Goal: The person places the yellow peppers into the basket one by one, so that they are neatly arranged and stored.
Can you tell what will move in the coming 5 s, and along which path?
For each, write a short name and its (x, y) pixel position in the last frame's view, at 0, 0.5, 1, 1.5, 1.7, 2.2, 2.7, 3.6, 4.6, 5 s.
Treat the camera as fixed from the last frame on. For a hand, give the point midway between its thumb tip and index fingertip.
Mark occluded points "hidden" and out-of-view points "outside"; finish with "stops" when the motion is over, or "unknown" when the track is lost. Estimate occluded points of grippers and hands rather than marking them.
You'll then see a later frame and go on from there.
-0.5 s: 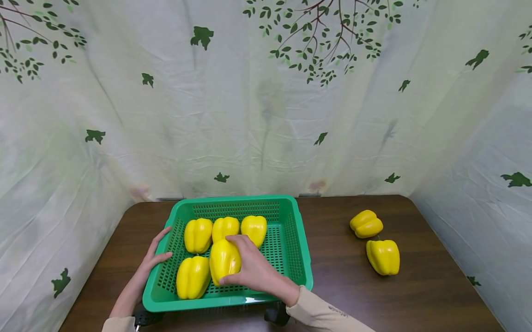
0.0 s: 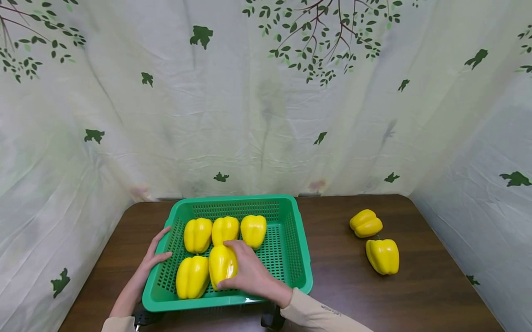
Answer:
right hand: (212, 263) (212, 266) (213, 271) (217, 268) (221, 265) (232, 256) (253, 243) (291, 227) (330, 218) (343, 217)

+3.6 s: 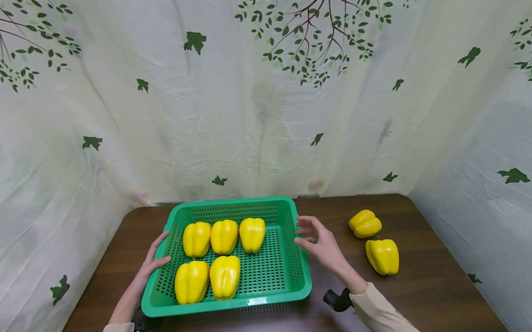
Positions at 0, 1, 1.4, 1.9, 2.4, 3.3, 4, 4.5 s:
yellow bell pepper: (365, 223) (365, 223) (365, 223) (365, 223) (364, 223) (360, 224) (356, 224) (350, 221)
right hand: (288, 228) (328, 218) (341, 217) (353, 218) (357, 220) (352, 222) (348, 223) (342, 221)

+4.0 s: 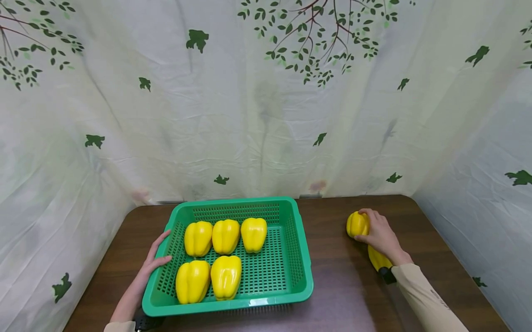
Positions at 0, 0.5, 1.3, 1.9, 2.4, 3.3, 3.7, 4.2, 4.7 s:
yellow bell pepper: (359, 225) (353, 222) (342, 223) (335, 224) (319, 225) (286, 239) (278, 246) (266, 256) (259, 265)
right hand: (350, 224) (345, 222) (333, 221) (327, 220) (313, 222) (281, 236) (272, 241) (260, 253) (252, 264)

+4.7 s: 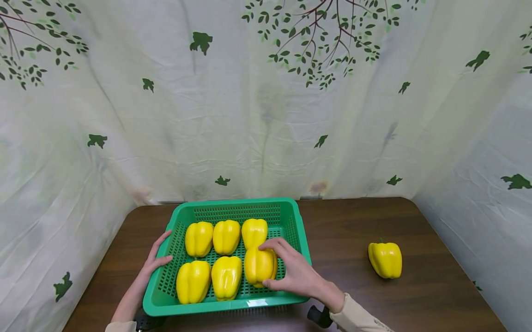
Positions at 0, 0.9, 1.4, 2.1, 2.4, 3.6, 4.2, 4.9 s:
yellow bell pepper: (260, 266) (254, 275) (254, 277) stops
right hand: (253, 265) (246, 277) (246, 279) (246, 278) (252, 270) (297, 243) (325, 238) (357, 237)

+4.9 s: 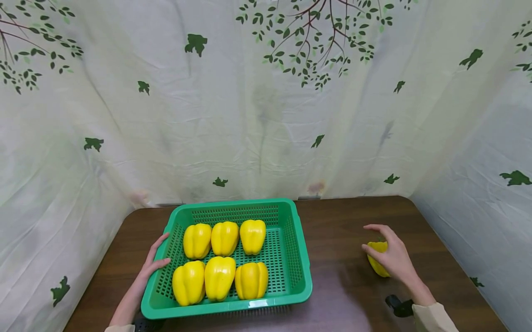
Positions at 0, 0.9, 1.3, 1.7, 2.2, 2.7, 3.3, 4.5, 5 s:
yellow bell pepper: (381, 259) (383, 258) (379, 257) (370, 255) (350, 251) (348, 253) (342, 246) (305, 233) (283, 240)
right hand: (355, 236) (365, 249) (365, 254) (356, 250) (337, 248) (335, 251) (330, 245) (294, 233) (273, 240)

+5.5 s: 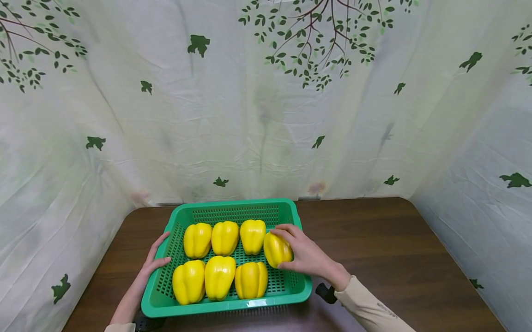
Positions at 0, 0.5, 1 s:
yellow bell pepper: (278, 249) (277, 253) (277, 262)

